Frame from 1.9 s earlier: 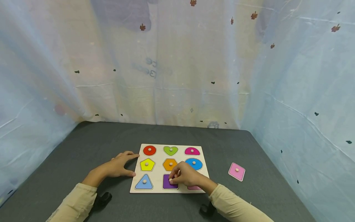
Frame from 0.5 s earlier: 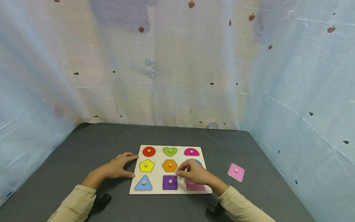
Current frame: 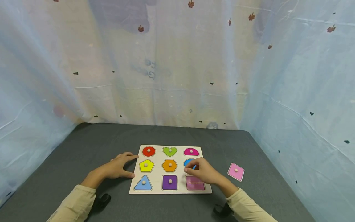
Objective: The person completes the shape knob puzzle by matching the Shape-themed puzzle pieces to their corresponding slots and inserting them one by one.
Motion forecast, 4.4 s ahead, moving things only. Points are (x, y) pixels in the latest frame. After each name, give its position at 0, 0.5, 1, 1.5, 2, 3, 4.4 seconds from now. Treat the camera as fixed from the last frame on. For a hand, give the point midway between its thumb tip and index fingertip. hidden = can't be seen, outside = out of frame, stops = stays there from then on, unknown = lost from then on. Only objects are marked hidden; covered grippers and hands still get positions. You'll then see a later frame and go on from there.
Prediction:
right hand: (182, 173) (192, 172) (203, 170) (213, 169) (222, 169) (234, 167) (235, 171)

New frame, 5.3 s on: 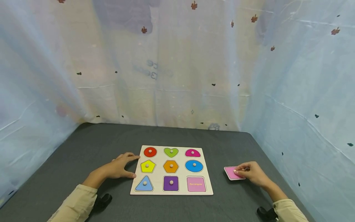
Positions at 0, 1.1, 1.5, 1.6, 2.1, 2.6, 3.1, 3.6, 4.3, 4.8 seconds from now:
pink rectangle puzzle piece: (235, 173) (228, 175) (225, 175) (224, 176) (221, 177) (217, 178) (214, 178) (209, 179) (201, 182) (199, 184)
right hand: (233, 172) (226, 174) (223, 175) (222, 175) (218, 177) (215, 177) (212, 178) (207, 179) (199, 183) (196, 184)

